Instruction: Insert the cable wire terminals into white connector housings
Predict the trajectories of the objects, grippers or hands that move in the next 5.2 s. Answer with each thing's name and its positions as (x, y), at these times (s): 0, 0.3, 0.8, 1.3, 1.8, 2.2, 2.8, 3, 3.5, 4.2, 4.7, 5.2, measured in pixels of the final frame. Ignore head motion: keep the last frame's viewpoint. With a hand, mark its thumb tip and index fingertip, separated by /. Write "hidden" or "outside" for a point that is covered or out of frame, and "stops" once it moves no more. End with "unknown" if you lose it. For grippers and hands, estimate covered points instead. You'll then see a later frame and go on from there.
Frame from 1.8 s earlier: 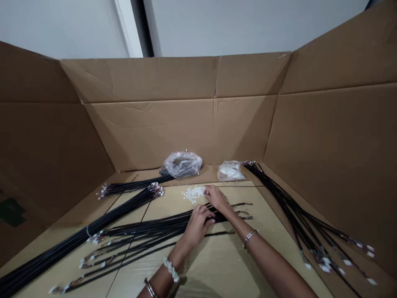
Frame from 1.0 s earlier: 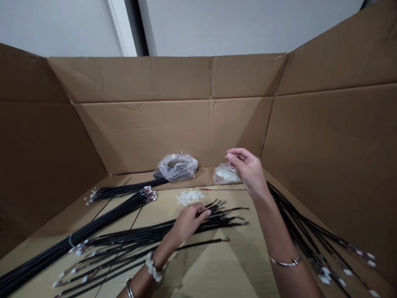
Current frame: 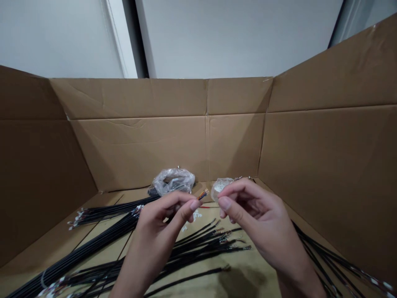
black cable with colored wire ends: (197, 199) (195, 204) (195, 207) (192, 209) (197, 210) (191, 215) (162, 234) (157, 237) (182, 224) (189, 216) (186, 218) (173, 220)
left hand: (198, 201)/(198, 217) (192, 206)/(198, 222) (194, 209)/(199, 207) (197, 210)/(203, 214) (191, 212)/(187, 206) (186, 206)/(188, 209) (186, 216)/(196, 221) (184, 212)/(190, 227) (179, 205)/(175, 194) (185, 209)/(191, 213) (178, 213)/(191, 215) (181, 216)/(187, 210)
right hand: (215, 198)/(217, 203) (206, 205)/(210, 206) (202, 206)/(201, 196) (200, 206)/(202, 214) (198, 210)/(199, 216) (196, 211)/(193, 219) (189, 217)/(186, 227) (189, 217)/(187, 228) (188, 220)/(182, 230) (193, 213)/(192, 222) (191, 212)/(189, 221) (191, 211)/(196, 211)

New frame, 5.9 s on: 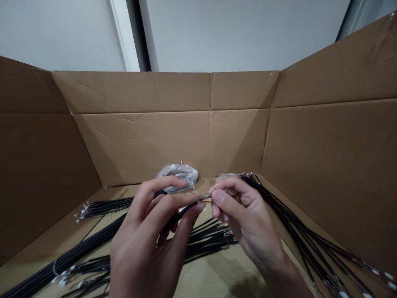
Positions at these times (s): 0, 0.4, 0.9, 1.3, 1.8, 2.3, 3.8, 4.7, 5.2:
black cable with colored wire ends: (182, 212) (172, 216) (174, 213) (170, 214) (169, 214) (169, 218) (172, 220) (204, 206) (204, 206)
small white connector housing: hidden hidden hidden hidden (231, 191) (212, 199) (211, 200) stops
left hand: (191, 203)/(199, 199) (181, 203)/(192, 200) (181, 200)/(196, 194) (183, 198)/(194, 197) (186, 198)/(195, 203) (185, 202)/(195, 207) (188, 202)/(200, 204) (185, 207)/(197, 209) (183, 208)/(197, 208)
right hand: (209, 192)/(212, 195) (206, 189)/(206, 201) (200, 199)/(189, 205) (198, 197)/(188, 201) (230, 183)/(232, 189) (210, 198)/(211, 194) (205, 203)/(209, 195) (205, 209)/(212, 201) (204, 209)/(212, 201)

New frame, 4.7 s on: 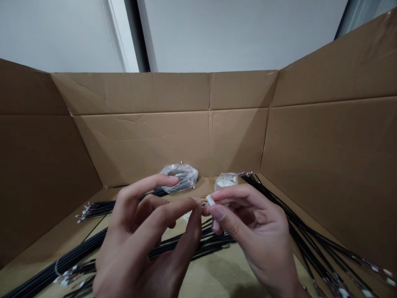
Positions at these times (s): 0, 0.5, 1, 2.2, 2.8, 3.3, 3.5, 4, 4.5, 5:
black cable with colored wire ends: (203, 204) (204, 204) (204, 204) (203, 204) (202, 203) (169, 216) (167, 214) (158, 215) (176, 221) (205, 235)
small white connector housing: (210, 200) (210, 200) (210, 200) (209, 201) (208, 202) (210, 198) (209, 200) (205, 196) (222, 205) (254, 222)
left hand: (185, 206)/(197, 207) (183, 206)/(197, 206) (184, 206)/(197, 207) (181, 209)/(196, 208) (181, 209)/(196, 207) (188, 210)/(170, 173) (177, 206)/(156, 172) (178, 205)/(141, 196) (188, 218)/(160, 193) (217, 236)/(208, 226)
right hand: (205, 207)/(211, 199) (203, 207)/(212, 199) (204, 210)/(211, 202) (202, 208)/(211, 200) (201, 210)/(208, 202) (205, 206)/(209, 194) (203, 206)/(206, 192) (205, 213)/(206, 189) (229, 197)/(213, 191) (227, 198)/(221, 210)

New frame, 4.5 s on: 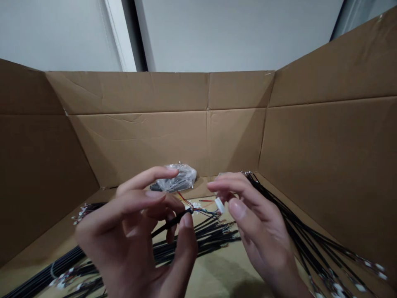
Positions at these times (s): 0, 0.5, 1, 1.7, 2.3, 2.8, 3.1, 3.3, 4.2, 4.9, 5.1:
black cable with colored wire ends: (174, 221) (203, 235) (212, 236) (211, 224) (200, 221) (206, 221) (204, 226) (208, 224) (199, 226) (195, 219) (190, 226)
small white connector housing: (220, 204) (251, 221) (259, 225) (246, 210) (238, 205) (240, 219) (244, 218) (243, 215) (237, 220) (233, 211) (233, 211)
left hand: (186, 218)/(157, 193) (215, 235)/(205, 226) (223, 230)/(223, 220) (214, 218)/(215, 213) (205, 213)/(221, 211) (204, 219)/(215, 211) (204, 215)/(218, 219) (205, 215)/(211, 210) (203, 211)/(217, 212) (203, 208)/(215, 211) (198, 207)/(213, 213)
right hand: (227, 197)/(211, 191) (224, 197)/(218, 210) (225, 228)/(222, 222) (220, 202)/(222, 203) (223, 192)/(223, 202) (228, 202)/(229, 213) (233, 208)/(229, 212) (228, 206)/(228, 209) (217, 202)/(221, 205) (220, 213)/(232, 216) (221, 214)/(232, 214)

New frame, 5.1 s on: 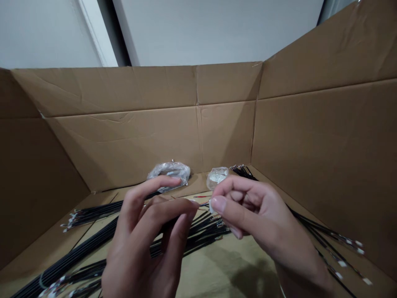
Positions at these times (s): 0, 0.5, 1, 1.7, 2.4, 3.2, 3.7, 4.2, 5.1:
black cable with colored wire ends: (169, 225) (177, 212) (180, 232) (165, 223) (190, 207) (196, 210) (176, 223) (195, 212) (194, 209)
small white connector housing: (212, 206) (215, 212) (219, 211) (210, 202) (211, 201) (209, 204) (211, 210) (204, 213) (202, 212)
left hand: (178, 206)/(193, 210) (178, 221)/(203, 226) (188, 217)/(201, 227) (178, 202)/(190, 209) (171, 221)/(190, 215) (169, 218)/(190, 219) (177, 226)/(200, 230) (175, 222)/(187, 227) (173, 222)/(185, 222)
right hand: (199, 210)/(211, 210) (203, 213)/(215, 213) (208, 212)/(217, 214) (175, 244)/(194, 208) (197, 207)/(187, 208) (202, 203)/(210, 214) (204, 209)/(214, 225) (198, 209)/(209, 224) (194, 212)/(207, 223)

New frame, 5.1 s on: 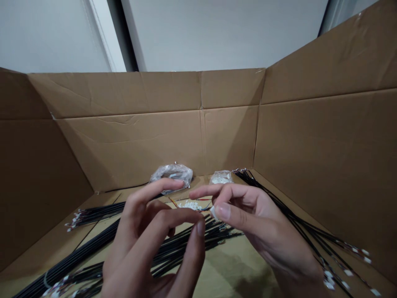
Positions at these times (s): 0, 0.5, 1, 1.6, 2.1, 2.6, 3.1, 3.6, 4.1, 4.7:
black cable with colored wire ends: (203, 210) (203, 211) (203, 209) (203, 207) (204, 204) (181, 222) (187, 226) (174, 231) (184, 221) (176, 222)
small white connector housing: (214, 213) (213, 212) (211, 207) (210, 209) (211, 204) hidden hidden hidden hidden (215, 209)
left hand: (184, 222)/(196, 222) (183, 221)/(196, 220) (208, 220)/(201, 214) (186, 214)/(194, 212) (185, 208)/(193, 205) (195, 209)/(176, 190) (198, 211)/(191, 195) (189, 209)/(187, 198) (191, 211)/(202, 214) (184, 208)/(197, 215)
right hand: (208, 213)/(218, 224) (207, 213)/(217, 225) (207, 205)/(212, 219) (203, 206)/(209, 220) (205, 198)/(211, 213) (212, 198)/(211, 188) (204, 199)/(205, 211) (204, 201)/(206, 210) (205, 211)/(203, 214) (208, 210)/(213, 216)

